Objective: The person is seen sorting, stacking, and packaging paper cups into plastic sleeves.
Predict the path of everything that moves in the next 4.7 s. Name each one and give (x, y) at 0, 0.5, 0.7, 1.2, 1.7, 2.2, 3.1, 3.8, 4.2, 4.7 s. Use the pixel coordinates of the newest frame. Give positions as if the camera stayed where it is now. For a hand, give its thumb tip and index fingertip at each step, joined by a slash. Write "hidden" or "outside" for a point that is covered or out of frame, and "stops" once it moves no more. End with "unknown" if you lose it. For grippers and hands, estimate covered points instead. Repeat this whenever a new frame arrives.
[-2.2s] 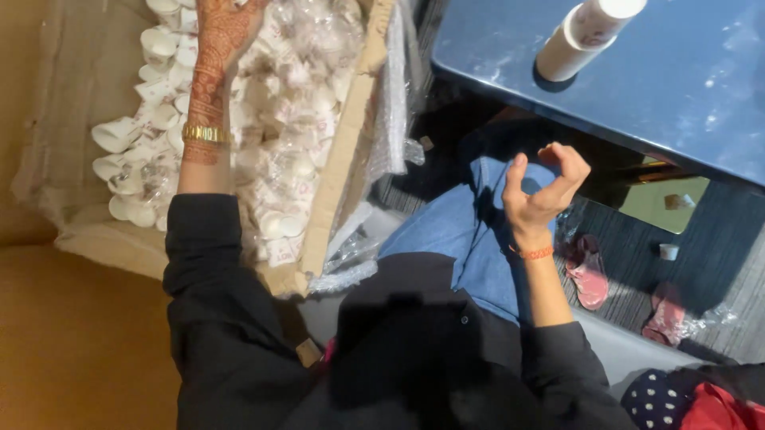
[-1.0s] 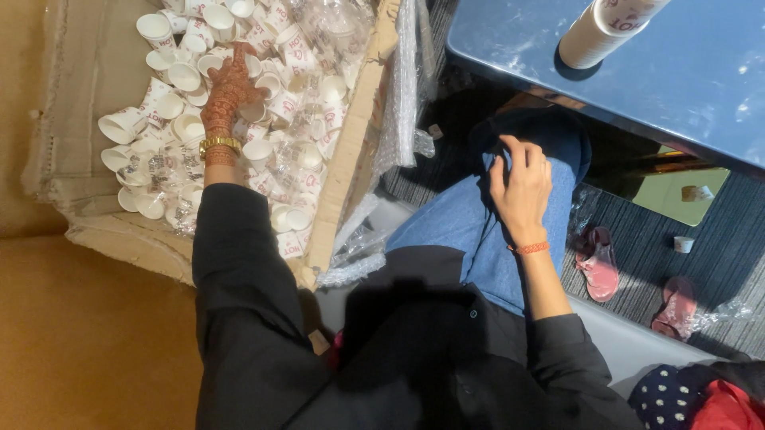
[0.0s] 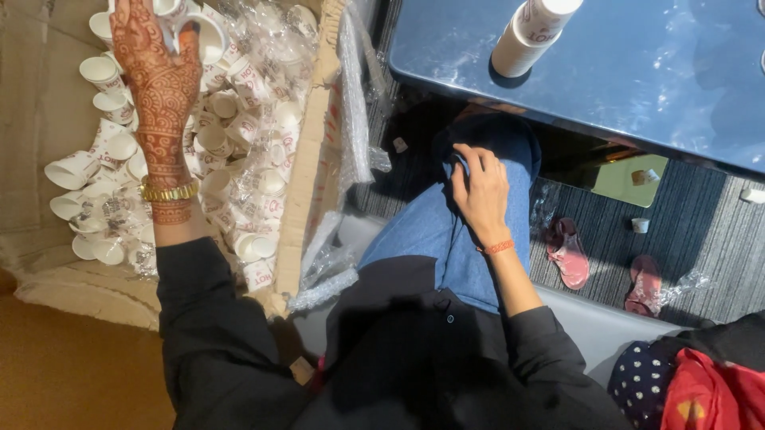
white paper cup with red print: hidden (424, 172) (440, 180) (457, 181) (606, 11) outside (534, 5) hidden hidden hidden
white paper cup with red print: hidden (414, 116) (427, 131) (425, 123) (418, 122) (414, 120) (423, 121) outside (558, 13) (538, 5)
white paper cup with red print: (201, 38) (406, 163) (423, 174) (416, 166) (410, 167) (407, 166) (407, 162) (413, 150) (410, 143) (406, 126)
pair of white paper cups: hidden (379, 141) (397, 151) (383, 143) (375, 144) (372, 141) (376, 143) (380, 143) (375, 140) (385, 149)
left hand: (207, 50)/outside (417, 155)/(436, 76) (431, 166)/(446, 104) (419, 157)/(429, 99) (404, 162)/(422, 94) (408, 162)/(421, 95) (405, 157)/(430, 97) (412, 145)/(431, 133) (406, 141)/(426, 133) (395, 122)/(419, 114)
right hand: (458, 166)/(458, 146) (468, 170)/(489, 135) (421, 196)/(455, 141) (442, 204)/(468, 163) (565, 51)/outside (535, 23)/outside (447, 121)/(470, 86) (543, 11)/outside (503, 15)/outside (502, 58)/(574, 15)

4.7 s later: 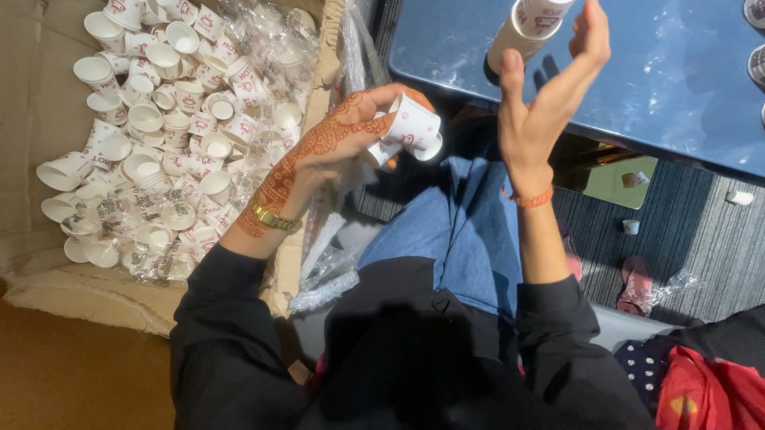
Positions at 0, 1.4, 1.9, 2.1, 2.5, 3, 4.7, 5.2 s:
white paper cup with red print: (414, 124) (435, 94) (431, 115) (436, 127) (441, 58) outside hidden hidden
pair of white paper cups: (392, 147) (452, 145) (458, 162) (466, 164) (482, 166) (498, 166) hidden hidden
left hand: (404, 120)/(426, 113) (415, 105)/(439, 80) (413, 123)/(440, 82) (409, 124)/(446, 101) (448, 84)/(452, 23) (557, 23)/outside (491, 68)/outside (241, 60)/(213, 47)
right hand: (509, 60)/(578, 21) (451, 147)/(461, 124) (480, 156)/(459, 137) (492, 153)/(464, 140) (504, 159)/(483, 144) (519, 158)/(500, 144) (500, 32)/outside (444, 183)/(459, 153)

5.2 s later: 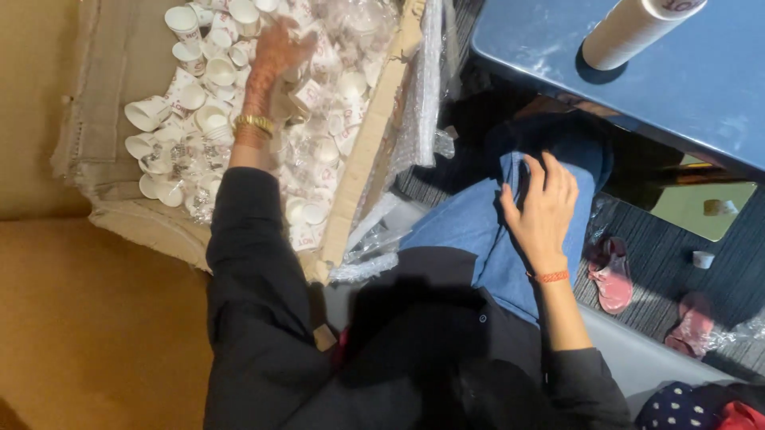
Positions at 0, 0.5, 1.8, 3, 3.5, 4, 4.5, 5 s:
bunch of white paper cups: hidden hidden hidden (310, 49) (270, 31) (315, 12) (479, 120) (472, 123)
left hand: (320, 39)/(296, 24) (337, 79)/(314, 51) (336, 43)/(314, 27) (312, 40)/(307, 26) (246, 20)/(257, 14) (257, 2)/outside (458, 115)/(519, 96) (452, 104)/(521, 97)
right hand: (506, 187)/(530, 157) (506, 184)/(523, 160) (511, 178)/(521, 157) (513, 179)/(519, 161) (513, 179)/(521, 160) (520, 174)/(530, 153) (520, 152)/(579, 106) (537, 156)/(597, 99)

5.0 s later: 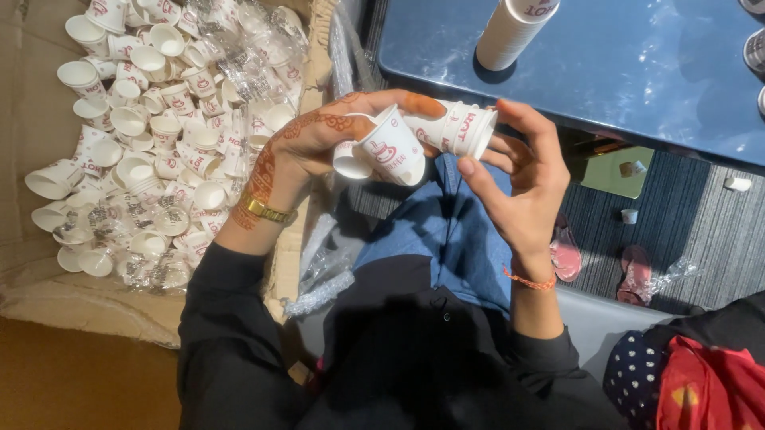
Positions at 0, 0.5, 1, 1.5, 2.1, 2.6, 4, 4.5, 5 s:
bunch of white paper cups: (394, 143) (388, 134) (381, 106) (387, 109) (390, 111) (391, 117) (389, 123) stops
white paper cup with red print: (476, 133) (499, 138) (569, 102) outside outside outside hidden hidden hidden
white paper cup with red print: hidden (465, 121) (441, 83) (438, 90) (447, 92) (458, 99) outside hidden hidden
left hand: (368, 131)/(437, 109) (356, 116)/(427, 96) (319, 105)/(407, 71) (341, 102)/(403, 78) (352, 96)/(409, 78) (352, 100)/(412, 94) (359, 106)/(409, 100) (354, 107)/(406, 101) (351, 103)/(404, 96)
right hand: (462, 163)/(505, 103) (506, 158)/(531, 126) (602, 108)/(591, 69) outside (429, 134)/(469, 76) (448, 127)/(464, 97) unknown

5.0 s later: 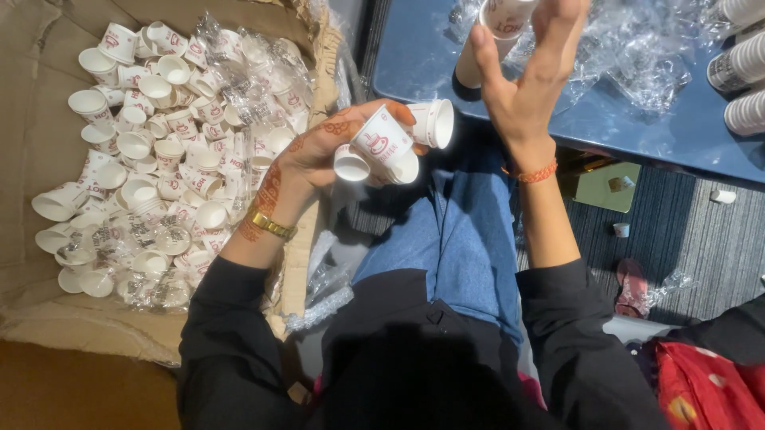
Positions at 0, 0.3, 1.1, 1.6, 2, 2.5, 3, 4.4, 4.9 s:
bunch of white paper cups: (387, 142) (385, 143) (187, 70) (180, 65) (198, 98) hidden hidden hidden hidden
clear plastic sleeve: hidden hidden hidden hidden hidden hidden hidden (622, 131) (552, 158)
left hand: (358, 127)/(405, 120) (353, 128)/(415, 118) (131, 87)/(200, 23) (140, 43)/(165, 18) (199, 93)/(184, 76) (322, 93)/(294, 43) (348, 107)/(299, 38) (367, 112)/(343, 64) (412, 157)/(420, 144)
right hand: (479, 31)/outside (434, 143)/(453, 97) (547, 9)/outside (485, 45)/outside (568, 63)/(646, 24) (566, 116)/(617, 99) (625, 117)/(649, 113) (694, 124)/(725, 113) (606, 182)/(627, 157)

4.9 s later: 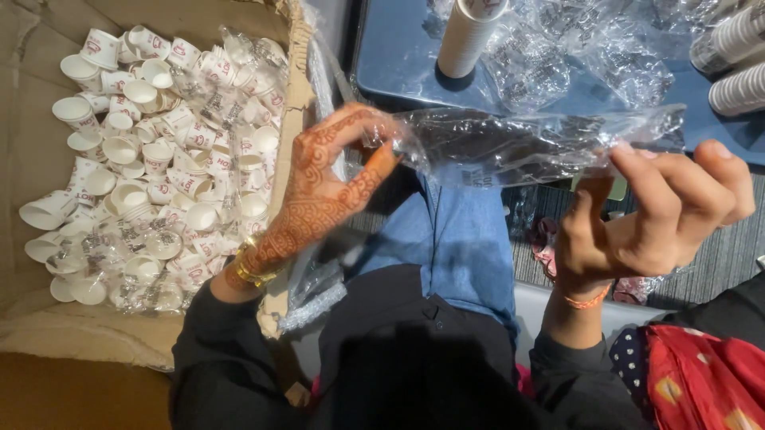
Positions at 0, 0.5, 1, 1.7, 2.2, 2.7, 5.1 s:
clear plastic sleeve: (538, 146) (547, 140) (553, 165) (505, 119) (415, 80) (466, 60) outside
left hand: (395, 151)/(402, 137) (402, 153)/(405, 135) (428, 172)/(434, 147) (441, 216)/(442, 192) (452, 209)/(456, 198) (427, 167)/(439, 147) unknown
right hand: (596, 168)/(615, 142) (621, 165)/(632, 135) (634, 161)/(641, 146) (455, 216)/(509, 169) (465, 182)/(493, 151) (495, 129)/(516, 121) outside

